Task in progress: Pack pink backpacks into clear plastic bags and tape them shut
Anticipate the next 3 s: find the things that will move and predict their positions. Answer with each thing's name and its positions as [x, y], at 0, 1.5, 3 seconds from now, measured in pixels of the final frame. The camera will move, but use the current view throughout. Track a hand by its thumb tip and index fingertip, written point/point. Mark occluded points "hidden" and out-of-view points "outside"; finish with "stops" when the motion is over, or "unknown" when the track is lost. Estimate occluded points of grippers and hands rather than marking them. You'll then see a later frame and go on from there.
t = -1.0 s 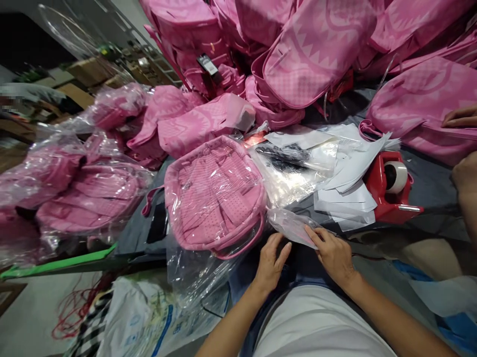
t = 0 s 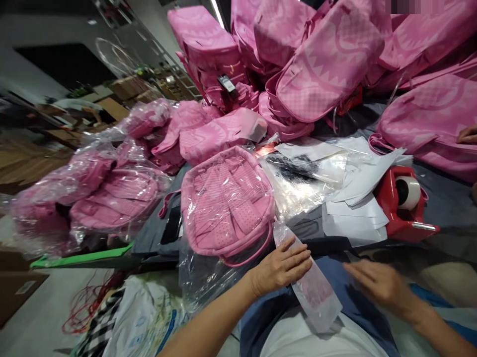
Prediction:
large clear plastic bag: [222, 226] [239, 225] [246, 221]
left hand: [304, 272]/[318, 267] [275, 209]/[269, 198] [208, 328]/[202, 323]
right hand: [353, 275]/[335, 269] [315, 220]/[308, 216] [350, 221]/[354, 221]

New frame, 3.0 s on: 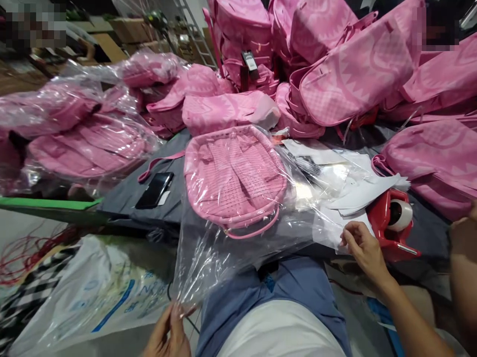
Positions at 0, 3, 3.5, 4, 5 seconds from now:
large clear plastic bag: [238, 208] [238, 197] [249, 210] [243, 208] [245, 193]
right hand: [343, 231]/[345, 232] [320, 203]/[320, 212] [323, 202]/[327, 211] [322, 206]/[326, 201] [322, 195]/[324, 197]

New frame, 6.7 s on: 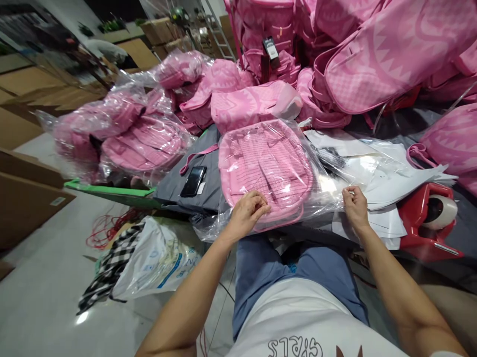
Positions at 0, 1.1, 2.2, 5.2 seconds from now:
pink checkered backpack: [265, 172] [256, 167] [259, 168] [250, 170]
large clear plastic bag: [270, 183] [257, 174] [262, 179] [253, 176]
left hand: [271, 204]/[264, 214] [269, 208]/[264, 216] [270, 205]/[266, 213] [232, 210]/[236, 218]
right hand: [342, 190]/[345, 194] [457, 238]/[449, 248] [321, 221]/[332, 225] unknown

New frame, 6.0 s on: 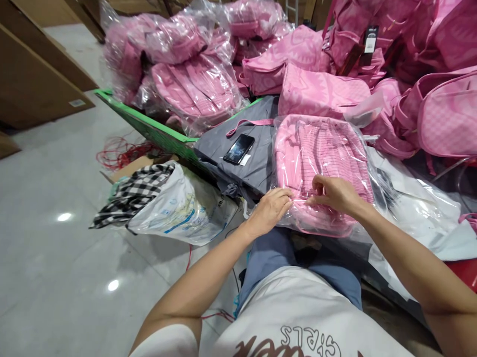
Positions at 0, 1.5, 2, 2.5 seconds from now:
pink checkered backpack: [322, 171] [379, 174] [344, 45] outside
large clear plastic bag: [323, 176] [373, 179] [340, 51] outside
left hand: [293, 202]/[293, 206] [334, 183]/[308, 154] unknown

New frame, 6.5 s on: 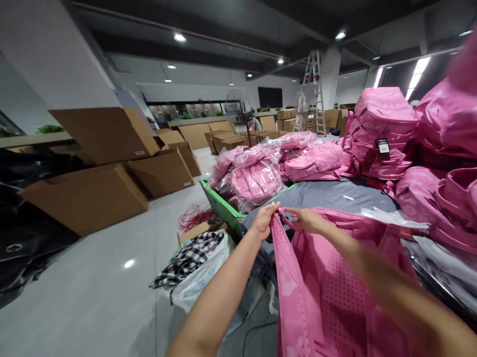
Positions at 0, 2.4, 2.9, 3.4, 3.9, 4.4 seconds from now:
pink patterned backpack: [347, 288] [335, 251] [357, 309] [357, 316] [351, 301] [360, 345]
left hand: [283, 202]/[279, 212] [394, 253]/[391, 228] [395, 285]/[387, 288] [366, 349]/outside [332, 225]/[328, 215] [336, 248]/[328, 244]

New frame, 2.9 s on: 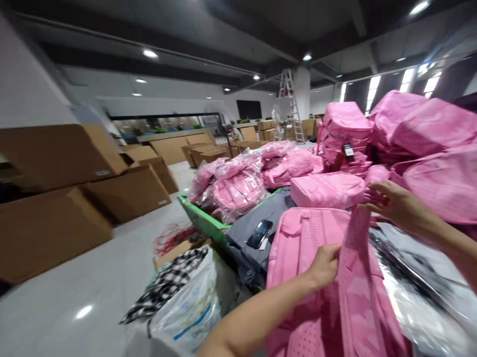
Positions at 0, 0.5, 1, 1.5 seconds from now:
pink patterned backpack: [328, 288] [333, 297] [330, 288] [341, 326]
left hand: [356, 261]/[351, 265] [335, 318]/[327, 350] [310, 222]/[306, 213] [316, 243]/[309, 241]
right hand: [359, 204]/[364, 200] [328, 223]/[330, 211] [333, 227]/[332, 217] [337, 247]/[334, 239]

